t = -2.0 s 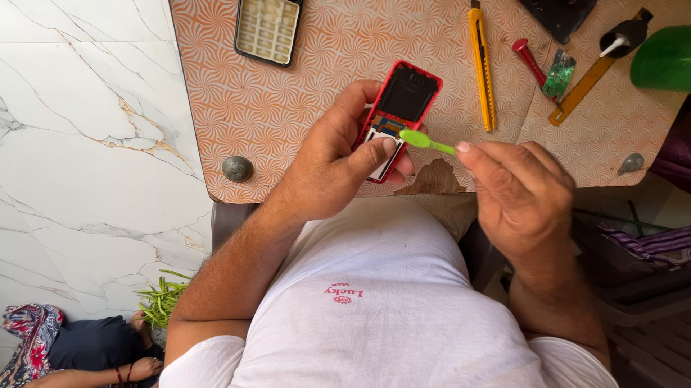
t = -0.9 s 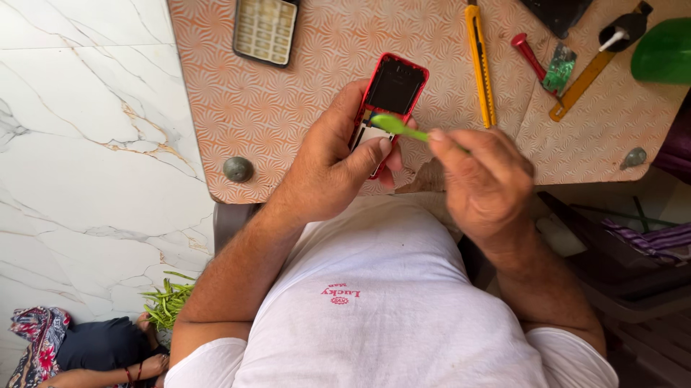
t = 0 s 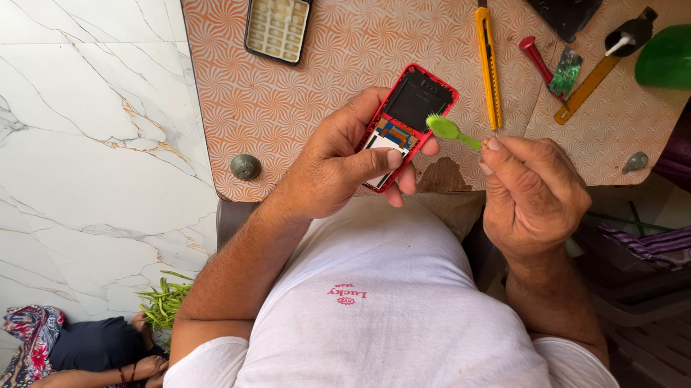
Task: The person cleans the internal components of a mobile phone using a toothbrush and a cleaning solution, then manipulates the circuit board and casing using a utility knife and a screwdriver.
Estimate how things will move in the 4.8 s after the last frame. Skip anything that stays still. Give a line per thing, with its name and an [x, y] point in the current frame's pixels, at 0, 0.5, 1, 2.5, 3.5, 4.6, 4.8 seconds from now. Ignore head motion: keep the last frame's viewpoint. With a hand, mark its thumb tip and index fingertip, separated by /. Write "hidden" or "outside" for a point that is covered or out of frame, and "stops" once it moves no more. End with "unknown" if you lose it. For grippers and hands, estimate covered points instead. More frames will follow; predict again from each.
red mobile phone: [404, 127] [404, 124] [401, 127] [412, 124] [421, 125] stops
green toothbrush: [473, 143] [463, 148] [451, 151] [458, 145] [465, 148] [451, 149] [462, 149]
left hand: [397, 154]/[417, 108] [398, 152]/[416, 106] [409, 165]/[425, 92] [414, 172]/[428, 64] [420, 171]/[437, 65] [421, 170]/[448, 64] [420, 167]/[443, 64]
right hand: [476, 154]/[487, 143] [470, 161]/[477, 149] [456, 157]/[463, 150] [467, 156]/[472, 145] [478, 156]/[480, 149] [464, 157]/[467, 151] [472, 157]/[475, 148]

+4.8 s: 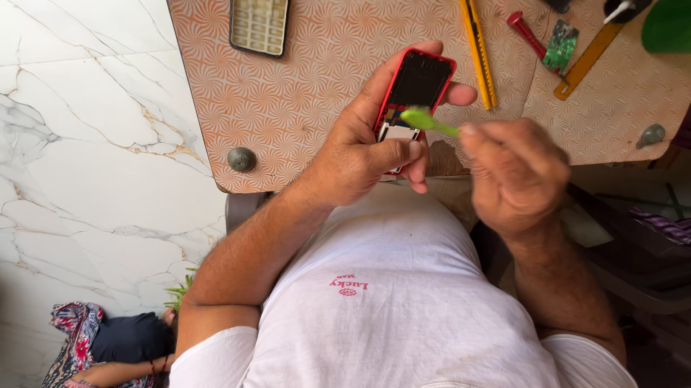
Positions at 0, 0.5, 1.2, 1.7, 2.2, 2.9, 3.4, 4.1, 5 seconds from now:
red mobile phone: [410, 108] [410, 109] [404, 110] [404, 117] [402, 130] [401, 130] [401, 128] [387, 110] [372, 96]
green toothbrush: [450, 130] [444, 136] [452, 135] [462, 127] [475, 144] [473, 143] [481, 141] [505, 40] [499, 47]
yellow utility knife: [477, 48] [477, 48] [477, 48] [477, 48] [477, 48] [477, 48] [477, 48] [477, 48] [511, 70]
left hand: [409, 152]/[421, 48] [407, 151]/[422, 48] [403, 152]/[420, 46] [404, 161]/[423, 55] [387, 180]/[426, 78] [389, 178]/[429, 76] [395, 173]/[426, 77] [379, 145]/[398, 91] [362, 117]/[373, 74]
right hand: [462, 137]/[463, 128] [457, 138]/[456, 133] [461, 142]/[462, 131] [476, 133]/[480, 131] [480, 152]/[489, 143] [477, 153]/[486, 144] [488, 150]/[495, 139] [487, 73]/[505, 61] [475, 104]/[511, 39]

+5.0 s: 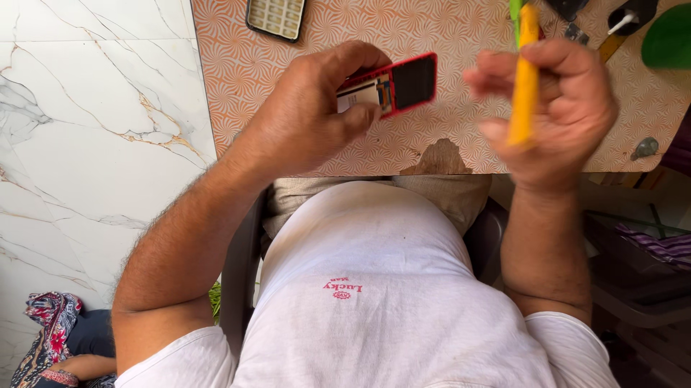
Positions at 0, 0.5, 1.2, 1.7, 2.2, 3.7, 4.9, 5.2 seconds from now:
red mobile phone: [383, 89] [409, 97] [387, 94] [382, 76] [386, 62] [402, 70] [399, 68] [398, 66]
yellow utility knife: [526, 75] [499, 93] [507, 178] [468, 182] [451, 166] [452, 155] [444, 153] [439, 153]
left hand: [371, 110]/[387, 67] [358, 88]/[376, 33] [339, 52]/[424, 54] [334, 43]/[412, 38] [322, 30]/[415, 33] [346, 34]/[429, 26] [345, 32]/[425, 22] [343, 33]/[420, 23]
right hand: [485, 107]/[527, 46] [460, 121]/[500, 81] [489, 188]/[491, 167] [445, 184]/[458, 169] [435, 154]/[449, 140] [427, 141]/[446, 127] [421, 138]/[440, 125] [413, 139]/[435, 126]

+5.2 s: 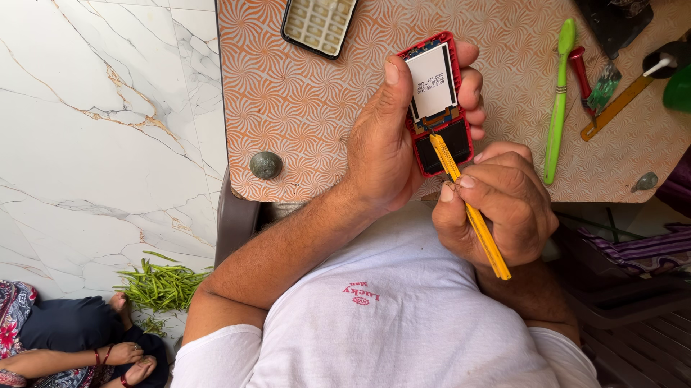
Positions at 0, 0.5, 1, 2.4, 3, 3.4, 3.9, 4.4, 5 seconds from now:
red mobile phone: [435, 105] [422, 104] [421, 107] stops
left hand: [384, 62]/[464, 63] [354, 63]/[447, 83] [354, 61]/[454, 79] [357, 61]/[457, 83] stops

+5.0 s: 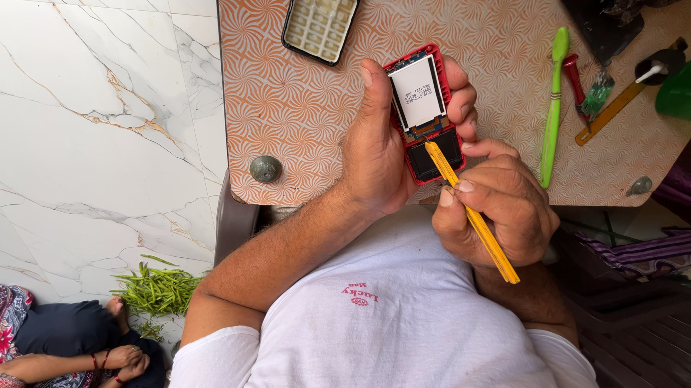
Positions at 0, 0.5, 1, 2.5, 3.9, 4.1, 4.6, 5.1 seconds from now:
yellow utility knife: [471, 211] [471, 211] [475, 213] [482, 212] [487, 211] stops
right hand: [445, 191]/[472, 183] [445, 192]/[472, 185] [449, 190]/[475, 185] [455, 189]/[483, 181] [460, 185]/[488, 180] [459, 186]/[487, 179] [461, 187]/[487, 178] [466, 189]/[489, 182]

